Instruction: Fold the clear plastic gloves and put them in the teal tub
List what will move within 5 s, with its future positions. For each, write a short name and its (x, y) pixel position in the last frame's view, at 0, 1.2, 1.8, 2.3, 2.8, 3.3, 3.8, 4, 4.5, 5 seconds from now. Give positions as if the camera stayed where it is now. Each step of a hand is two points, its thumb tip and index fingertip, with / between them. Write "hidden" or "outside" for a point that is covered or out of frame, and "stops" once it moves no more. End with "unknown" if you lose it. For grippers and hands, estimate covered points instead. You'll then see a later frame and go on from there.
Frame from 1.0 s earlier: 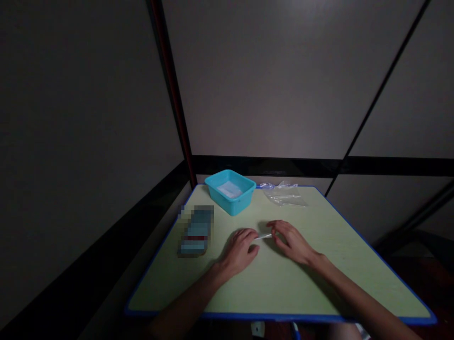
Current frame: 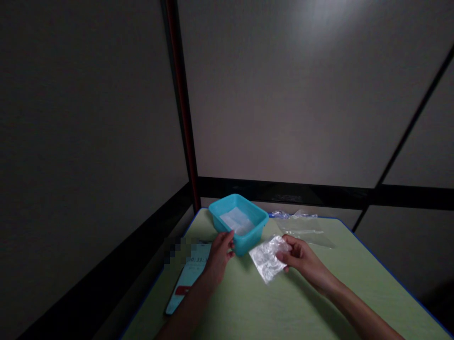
teal plastic tub: (239, 223) (262, 234) (266, 237) (266, 237) (263, 235) (257, 236) (245, 231) stops
clear plastic glove: (270, 258) (264, 240) (269, 246) (267, 238) (266, 236) (260, 234) (248, 227) stops
clear plastic glove: (302, 229) (302, 229) (302, 229) (302, 229) (302, 229) (302, 229) (304, 229) (298, 235) (323, 335) outside
left hand: (235, 232)/(230, 237) (239, 252)/(236, 253) (239, 255)/(238, 255) (240, 255)/(237, 256) (238, 252)/(239, 249) (237, 248)/(236, 245) (233, 240)/(228, 243) (233, 237)/(230, 241) (300, 308)/(288, 259) (283, 289)/(279, 300)
right hand: (276, 254)/(278, 254) (270, 225)/(257, 220) (273, 241)/(245, 230) (268, 253)/(260, 250) (268, 246)/(259, 240) (275, 214)/(267, 211) (295, 242)/(295, 234) (300, 246)/(297, 246) (311, 281)/(315, 300) (317, 289)/(328, 307)

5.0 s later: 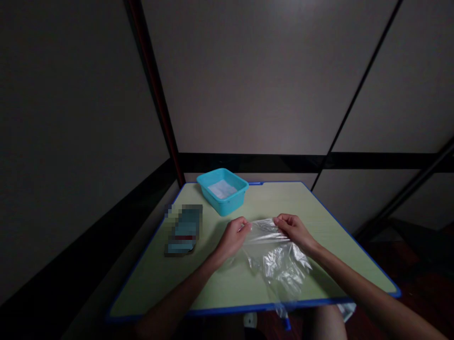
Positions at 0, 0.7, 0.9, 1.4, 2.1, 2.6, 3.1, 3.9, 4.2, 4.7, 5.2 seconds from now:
clear plastic glove: (274, 254) (273, 237) (279, 214) (273, 223) (268, 244) (277, 244) (274, 245) (282, 247) (277, 246) (279, 237) (261, 233)
left hand: (252, 224)/(249, 231) (247, 209)/(248, 216) (250, 200)/(248, 202) (239, 216)/(238, 211) (240, 223)/(235, 220) (245, 219)/(237, 207) (271, 245)/(264, 225) (269, 263)/(275, 241) (267, 277)/(273, 245) (265, 238)/(276, 242) (251, 258)/(251, 283)
right hand: (273, 219)/(280, 230) (280, 201)/(288, 216) (286, 179)/(291, 191) (260, 252)/(259, 240) (257, 246)/(257, 223) (268, 248)/(268, 227) (273, 241)/(273, 222) (311, 264)/(300, 265) (302, 242)/(295, 242) (267, 190)/(265, 192) (294, 208)/(291, 208)

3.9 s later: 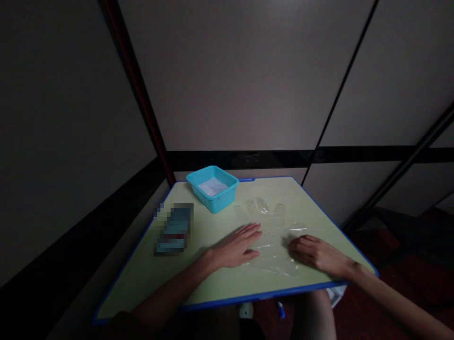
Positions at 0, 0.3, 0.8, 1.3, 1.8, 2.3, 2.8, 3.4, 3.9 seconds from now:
clear plastic glove: (272, 241) (265, 239) (267, 231) (250, 228) (252, 229) (258, 237) (259, 249) (250, 240) (259, 248)
left hand: (258, 256)/(265, 235) (257, 270)/(263, 239) (253, 233)/(265, 236) (239, 253)/(240, 277) (250, 236)/(245, 218) (256, 246)/(252, 223) (250, 240)/(246, 220) (228, 226)/(229, 214) (225, 231)/(230, 229)
right hand: (299, 255)/(288, 257) (289, 235)/(283, 235) (255, 186)/(254, 188) (283, 202)/(280, 203) (254, 237)/(250, 219) (280, 218)/(281, 203) (249, 220)/(246, 205) (249, 205)/(247, 197) (273, 222)/(265, 222)

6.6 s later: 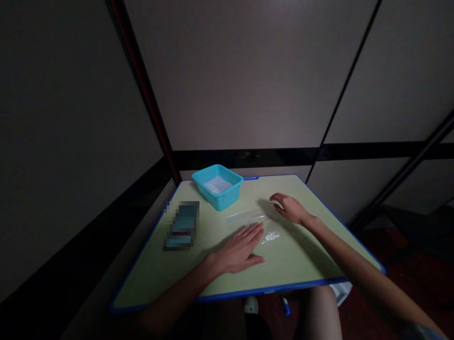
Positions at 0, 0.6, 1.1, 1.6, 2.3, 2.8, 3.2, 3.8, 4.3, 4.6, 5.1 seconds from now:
clear plastic glove: (257, 228) (256, 223) (255, 227) (260, 238) (263, 246) (263, 248) (262, 247) (262, 249) (261, 224) (263, 220) (260, 226)
left hand: (265, 264)/(267, 233) (268, 265)/(269, 234) (256, 269)/(262, 245) (278, 275)/(287, 250) (245, 209)/(262, 217) (238, 200)/(261, 215) (243, 207)/(263, 224) (246, 212)/(264, 234) (243, 213)/(262, 230) (251, 219)/(262, 224) (250, 218)/(262, 223)
right hand: (275, 207)/(268, 203) (273, 222)/(267, 208) (266, 211)/(260, 200) (258, 214)/(247, 207) (281, 208)/(273, 220) (274, 229)/(277, 237) (285, 301)/(263, 265) (281, 278)/(264, 271) (272, 214)/(269, 225) (272, 214)/(275, 219) (274, 218)/(276, 225)

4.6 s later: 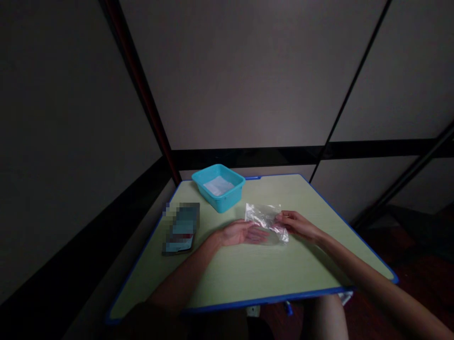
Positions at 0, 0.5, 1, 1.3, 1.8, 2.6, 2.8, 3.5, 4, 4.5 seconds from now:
clear plastic glove: (266, 224) (263, 230) (263, 230) (263, 229) (262, 229) (261, 228) (262, 227) (258, 238) (261, 256) (257, 251)
left hand: (254, 223)/(265, 228) (252, 221)/(264, 227) (251, 221)/(261, 225) (249, 218)/(255, 217) (263, 254)/(265, 226) (251, 256)/(255, 238) (250, 251)/(254, 240) (254, 205)/(252, 210) (256, 221)/(259, 222) (237, 244)/(243, 238)
right hand: (276, 217)/(278, 223) (278, 222)/(280, 228) (277, 225)/(280, 217) (280, 229)/(283, 215) (279, 268)/(272, 235) (284, 246)/(279, 247) (284, 244)/(283, 248) (288, 236)/(289, 231) (294, 241)/(288, 240) (262, 245)/(258, 223)

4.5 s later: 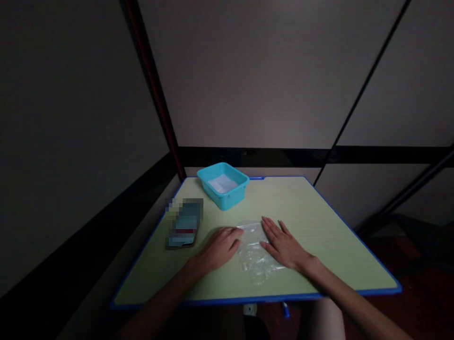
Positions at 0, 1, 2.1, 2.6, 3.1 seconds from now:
clear plastic glove: (258, 250) (259, 246) (261, 245) (258, 246) (256, 241)
left hand: (238, 242)/(245, 236) (261, 257)/(254, 227) (242, 245)/(248, 242) (238, 242)/(242, 236) (236, 241)/(240, 233)
right hand: (263, 245)/(260, 223) (261, 242)/(259, 222) (292, 265)/(281, 257) (282, 254)/(274, 250) (281, 246)/(275, 247)

